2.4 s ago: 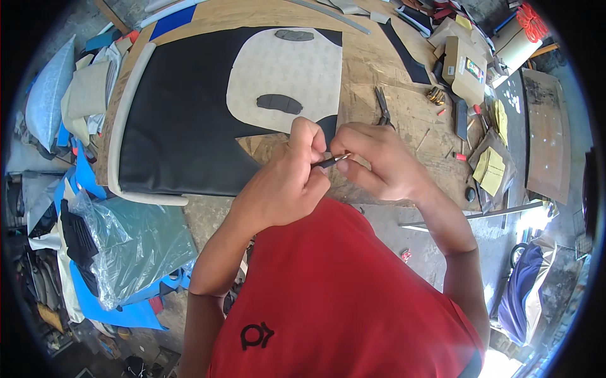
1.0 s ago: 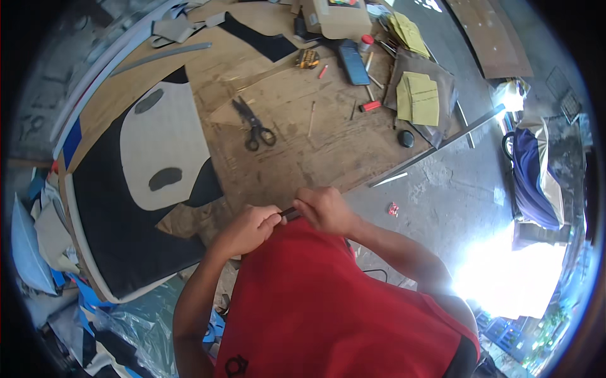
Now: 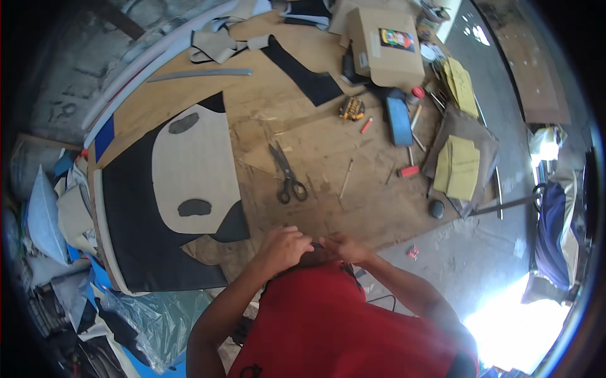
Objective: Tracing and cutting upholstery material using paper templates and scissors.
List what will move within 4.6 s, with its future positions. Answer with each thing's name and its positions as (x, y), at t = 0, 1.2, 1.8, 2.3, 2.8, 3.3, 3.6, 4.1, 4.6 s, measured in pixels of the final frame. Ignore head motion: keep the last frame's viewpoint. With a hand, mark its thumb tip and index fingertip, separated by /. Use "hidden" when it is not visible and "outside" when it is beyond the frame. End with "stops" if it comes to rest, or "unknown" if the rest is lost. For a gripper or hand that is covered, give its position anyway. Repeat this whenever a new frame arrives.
black marking pen: (317, 246) (404, 215) (400, 153) (288, 207) (244, 220) (239, 214) (244, 210) (250, 216) (252, 208)
left hand: (307, 250)/(305, 244) (300, 246)/(304, 240) (282, 276)/(282, 253) (283, 279)/(285, 256) (295, 273)/(289, 249) (268, 245)/(248, 232) stops
right hand: (323, 242)/(329, 257) (385, 215)/(387, 211) (383, 151)/(383, 147) (281, 219)/(277, 216) (246, 229)/(241, 229) (242, 217)/(239, 217) (248, 219)/(245, 219) (252, 222)/(249, 223) (250, 210)/(244, 209)

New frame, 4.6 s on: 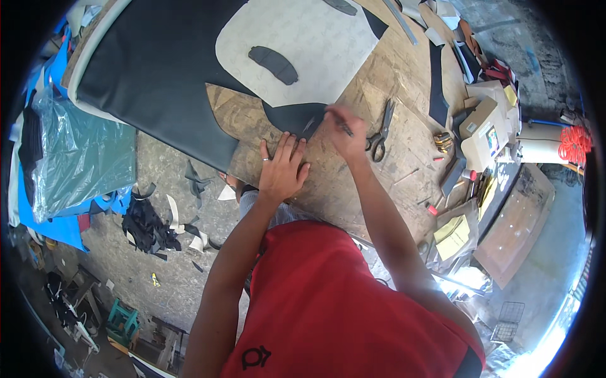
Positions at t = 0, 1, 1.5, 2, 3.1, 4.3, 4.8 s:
black marking pen: (342, 125) (395, 158) stops
black-handled scissors: (383, 132) (375, 134) (395, 139) (361, 131) (345, 116) (317, 115) (328, 124)
left hand: (307, 166)/(302, 141) (306, 151)/(308, 125) (316, 159)/(308, 129) (316, 161)/(308, 130) unknown
right hand: (330, 123)/(328, 116) (367, 147)/(375, 144) (401, 147)/(391, 134) (382, 140)/(362, 126) (374, 119)/(350, 109) (346, 113)/(319, 108) (357, 128)/(329, 119)

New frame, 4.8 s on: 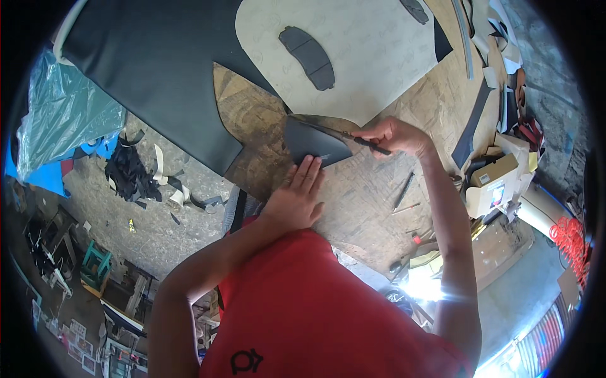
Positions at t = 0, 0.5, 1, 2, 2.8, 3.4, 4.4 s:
black-handled scissors: (348, 136) (322, 149) (313, 144) (306, 137) (288, 112) (277, 102) (243, 81)
left hand: (320, 199)/(323, 168) (286, 116)/(284, 119) (281, 116)/(282, 121) (274, 116)/(271, 109) (170, 29)/(163, 6) stops
right hand: (379, 156)/(353, 136) (342, 178)/(330, 151) (329, 176)/(320, 148) (322, 170)/(311, 139) (311, 149)/(296, 115) (294, 134)/(283, 105) (246, 116)/(248, 79)

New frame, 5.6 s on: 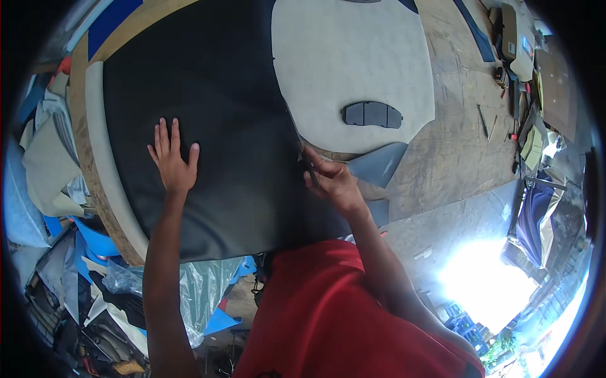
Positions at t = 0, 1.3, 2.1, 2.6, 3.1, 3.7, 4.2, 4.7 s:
black-handled scissors: (301, 149) (276, 92) (269, 56) (264, 42) (256, 28) (256, 10) outside outside
large black vinyl sheet: (208, 132) (208, 132) (208, 132) (208, 132) (183, 81) (183, 83) (180, 79) (180, 79)
right hand: (312, 180)/(306, 153) (274, 120)/(276, 99) (260, 80)/(267, 62) (248, 63)/(259, 50) (234, 43)/(252, 34) (230, 16)/(253, 13) (233, 1)/(259, 1) outside

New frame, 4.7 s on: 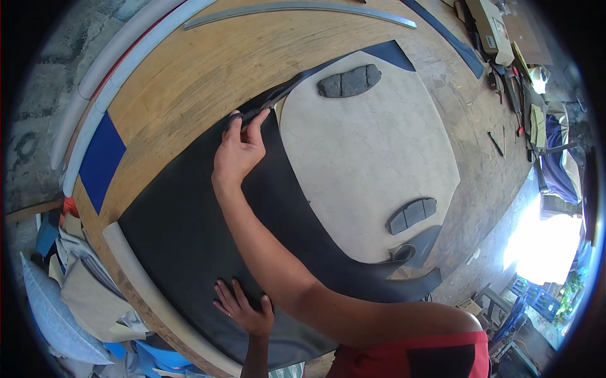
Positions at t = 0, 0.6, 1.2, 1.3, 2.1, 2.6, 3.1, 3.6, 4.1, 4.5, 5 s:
black-handled scissors: (264, 105) (272, 93) (284, 83) (287, 81) (310, 71) (312, 69) (312, 70) (313, 71) (315, 73) (443, 103) (442, 82)
right hand: (235, 120)/(261, 110) (244, 102)/(270, 96) (258, 88)/(283, 86) (261, 86)/(286, 85) (281, 72)/(304, 74) (283, 68)/(304, 72) unknown

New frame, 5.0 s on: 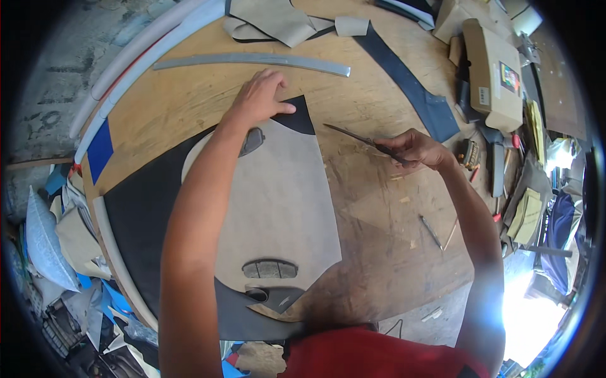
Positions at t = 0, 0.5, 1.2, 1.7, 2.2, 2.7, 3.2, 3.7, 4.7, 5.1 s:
black-handled scissors: (371, 144) (356, 140) (339, 151) (320, 142) (304, 135) (302, 129) (245, 151) (189, 166) (391, 241) (386, 230)
large black vinyl sheet: (147, 232) (147, 232) (147, 232) (147, 232) (147, 232) (147, 232) (158, 259) (163, 248) (180, 256) (180, 256)
left hand: (287, 106)/(281, 90) (290, 107)/(281, 88) (294, 110)/(284, 88) (295, 109)/(283, 87) (295, 109)/(282, 87) (300, 98)/(286, 86) (173, 169)/(167, 154) (178, 170)/(164, 156) (176, 132)/(178, 127) (219, 377)/(225, 377)
right hand: (398, 159)/(378, 144) (389, 150)/(361, 139) (363, 171)/(341, 153) (345, 162)/(322, 144) (330, 154)/(308, 136) (326, 147)/(305, 128) (263, 176)/(253, 156) (191, 185)/(196, 169) (387, 270)/(388, 252) (381, 253)/(381, 237)

